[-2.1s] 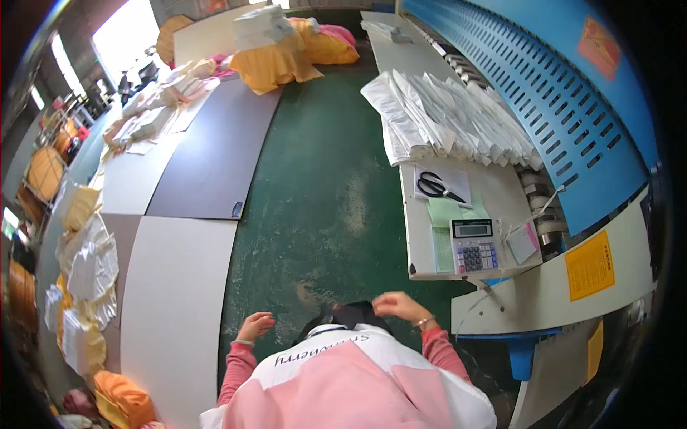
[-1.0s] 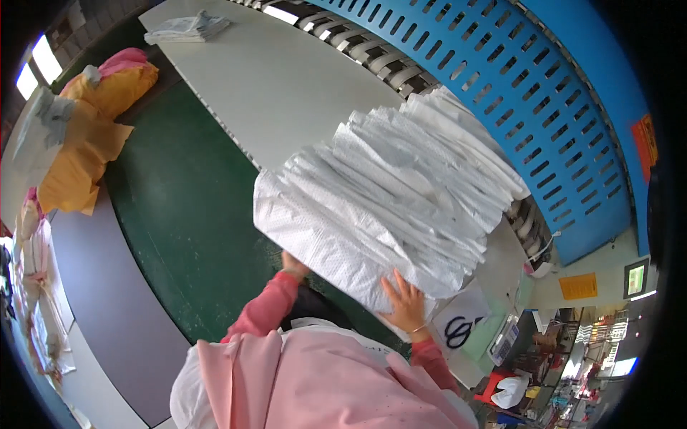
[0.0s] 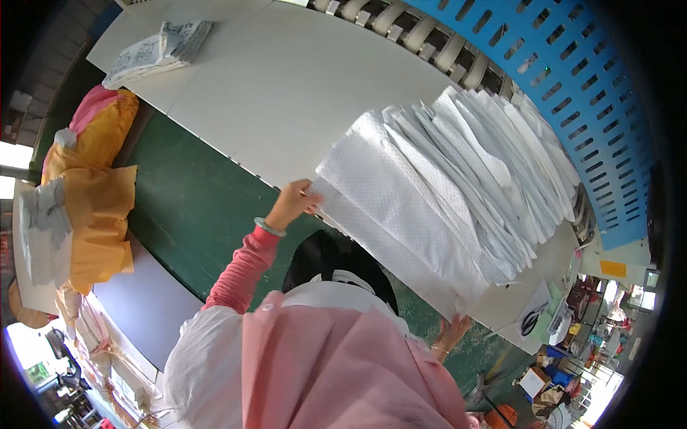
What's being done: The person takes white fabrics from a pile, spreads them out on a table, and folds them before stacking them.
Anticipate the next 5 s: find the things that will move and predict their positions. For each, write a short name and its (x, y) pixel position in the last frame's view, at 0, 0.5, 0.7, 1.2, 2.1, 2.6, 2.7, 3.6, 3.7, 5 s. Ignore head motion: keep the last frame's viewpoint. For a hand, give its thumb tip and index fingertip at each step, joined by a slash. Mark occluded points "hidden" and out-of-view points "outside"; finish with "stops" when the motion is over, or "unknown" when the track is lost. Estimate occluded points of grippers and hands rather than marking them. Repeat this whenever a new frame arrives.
white dotted fabric: (392, 220) (396, 113) (332, 26) (297, 60) (297, 60) (297, 60) (297, 60) (297, 60) (297, 60) hidden
white dotted fabric: hidden (379, 205) (379, 205) (379, 205) (401, 185) (357, 118) (359, 121) (288, 25) (300, 44) (297, 85)
white dotted fabric: hidden hidden hidden hidden (381, 206) (407, 209) (402, 208) (370, 193) (370, 193) (392, 192)
left hand: (317, 196)/(316, 192) (222, 57)/(225, 63) (161, 61)/(167, 61) (231, 140)/(235, 136) (279, 100)/(281, 105) (239, 139)/(243, 142) (240, 147)/(244, 148) (156, 71)/(164, 67) (177, 92)/(186, 92) (259, 147)/(265, 147)
right hand: (462, 313)/(469, 312) (565, 198)/(573, 189) (504, 85)/(502, 81) (484, 201)/(491, 196) (547, 276)/(538, 279) (526, 226)/(538, 228) (518, 200)/(534, 201) (433, 25)/(432, 32) (417, 66)/(422, 69) (507, 231)/(506, 237)

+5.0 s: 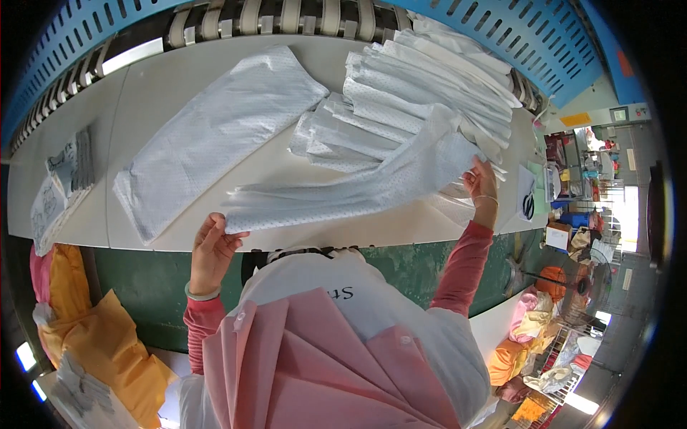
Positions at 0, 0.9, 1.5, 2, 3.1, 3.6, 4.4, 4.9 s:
white dotted fabric: (365, 191) (176, 89) (216, 134) (216, 134) (216, 134) (216, 134) hidden hidden
white dotted fabric: hidden hidden (369, 173) (393, 190) (398, 199) (201, 81) (215, 122) (215, 122)
white dotted fabric: hidden hidden hidden hidden hidden (347, 200) (374, 220) (352, 224)
left hand: (220, 226)/(225, 221) (78, 228)/(72, 216) (195, 199)/(200, 187) (322, 170)/(324, 173) (278, 196)/(284, 197) (76, 223)/(79, 211) (282, 217)/(281, 214) (170, 226)/(166, 189)
right hand: (477, 158)/(478, 162) (339, 10)/(345, 11) (448, 122)/(453, 121) (480, 214)/(484, 221) (532, 211)/(529, 207) (356, 26)/(364, 32) (469, 256)/(478, 257) (511, 249)/(507, 230)

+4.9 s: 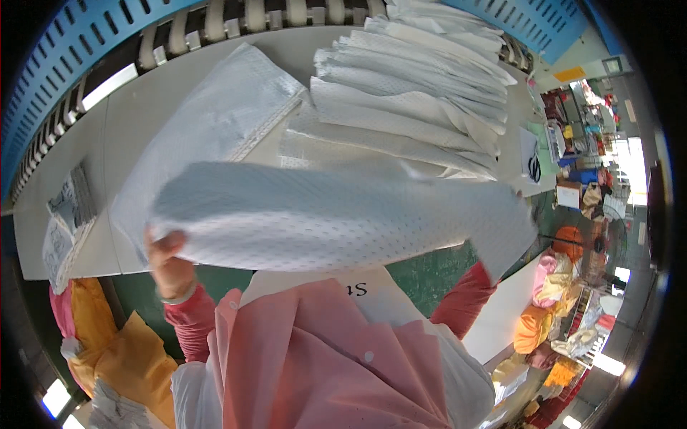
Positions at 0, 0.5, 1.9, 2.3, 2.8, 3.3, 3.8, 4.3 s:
white dotted fabric: (343, 217) (282, 183) (258, 187) (245, 189) (251, 185) (84, 144) (126, 167) (172, 143)
left hand: (169, 247)/(160, 212) (199, 277)/(190, 267) (172, 233)/(165, 229) (165, 247)/(158, 246) (160, 247)/(157, 251) unknown
right hand: (519, 217)/(512, 198) (397, 136)/(402, 117) (289, 74)/(293, 68) (305, 78)/(305, 79) (309, 66)/(317, 66) outside (364, 32)/(379, 32) (274, 6)/(266, 15)

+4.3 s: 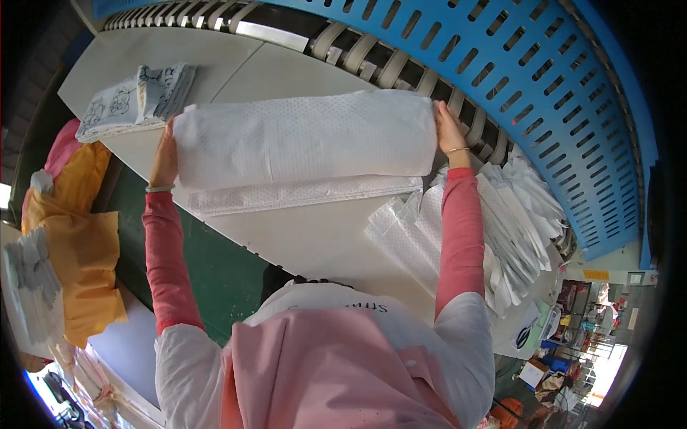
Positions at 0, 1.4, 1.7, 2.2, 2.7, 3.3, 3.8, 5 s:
white dotted fabric: (306, 137) (311, 157) (311, 157) (311, 157) hidden hidden hidden hidden
white dotted fabric: (406, 241) (417, 267) (414, 282) (339, 128) (314, 157) (314, 157) (314, 157) hidden
white dotted fabric: hidden (453, 246) (453, 246) (453, 246) (453, 246) (430, 267) (374, 164) (347, 178)
white dotted fabric: hidden hidden hidden hidden hidden hidden (422, 256) (408, 285)
left hand: (169, 137)/(179, 129) (359, 235)/(364, 232) (353, 244)/(356, 249) (149, 158)/(159, 154) (244, 180)/(244, 166) (382, 236)/(378, 235) (170, 143)/(175, 132) (345, 283)/(345, 281)
right hand: (446, 103)/(432, 102) (467, 331)/(470, 332) (478, 332)/(480, 330) (465, 153)/(463, 154) (485, 245)/(492, 241) (466, 339)/(469, 336) (520, 194)/(518, 189) (472, 336)/(476, 336)

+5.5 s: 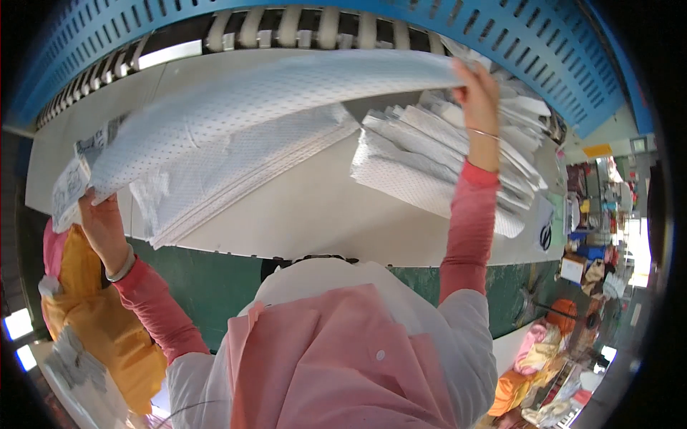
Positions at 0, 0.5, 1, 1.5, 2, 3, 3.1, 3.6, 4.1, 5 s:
white dotted fabric: (274, 94) (244, 136) (244, 136) (244, 136) hidden hidden hidden hidden hidden hidden
white dotted fabric: (419, 184) (419, 184) (426, 203) (274, 100) (227, 139) (220, 140) (219, 140) (218, 138) (220, 136) (233, 138)
white dotted fabric: hidden hidden hidden (367, 174) (367, 174) (367, 174) (367, 174) (367, 174) (367, 174) (379, 222)
left hand: (85, 193)/(88, 185) (149, 221)/(136, 220) (367, 195)/(374, 182) (82, 167)/(78, 164) (151, 251)/(151, 243) (273, 154)/(272, 154) (272, 154)/(271, 153) (270, 151)/(271, 150) (268, 150)/(270, 148) (288, 217)/(280, 207)
right hand: (456, 63)/(459, 71) (414, 125)/(419, 126) (478, 237)/(482, 223) (467, 70)/(460, 58) (341, 126)/(334, 123) (336, 111)/(330, 105) (337, 115)/(331, 107) (337, 115)/(326, 112) (333, 120)/(329, 114) (480, 238)/(485, 235)

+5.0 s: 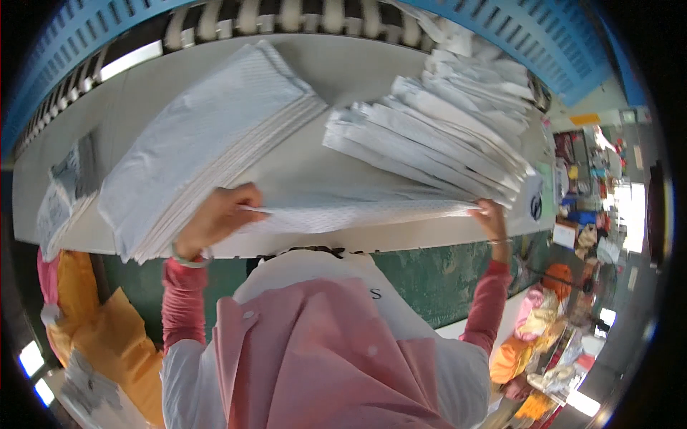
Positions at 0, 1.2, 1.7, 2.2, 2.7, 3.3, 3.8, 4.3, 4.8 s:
white dotted fabric: (360, 212) (190, 139) (190, 139) (190, 139) (190, 139) hidden hidden hidden hidden
white dotted fabric: hidden (407, 181) (401, 198) (376, 174) (292, 175) (180, 150) (195, 138) stops
white patterned fabric: hidden hidden hidden hidden hidden hidden (406, 174) (409, 189) (253, 120)
left hand: (262, 219)/(252, 210) (308, 161)/(312, 154) (307, 159)/(291, 158) (234, 210)/(234, 196) (129, 232)/(129, 219) (124, 254)/(119, 255) (288, 185)/(295, 170) (338, 182)/(345, 184) (83, 219)/(88, 203)
right hand: (468, 212)/(474, 208) (497, 227)/(500, 225) (511, 220)/(510, 215) (580, 162)/(577, 152) (573, 98)/(567, 89) (302, 97)/(309, 92) (470, 178)/(469, 176) (493, 212)/(500, 210) (475, 66)/(474, 60)

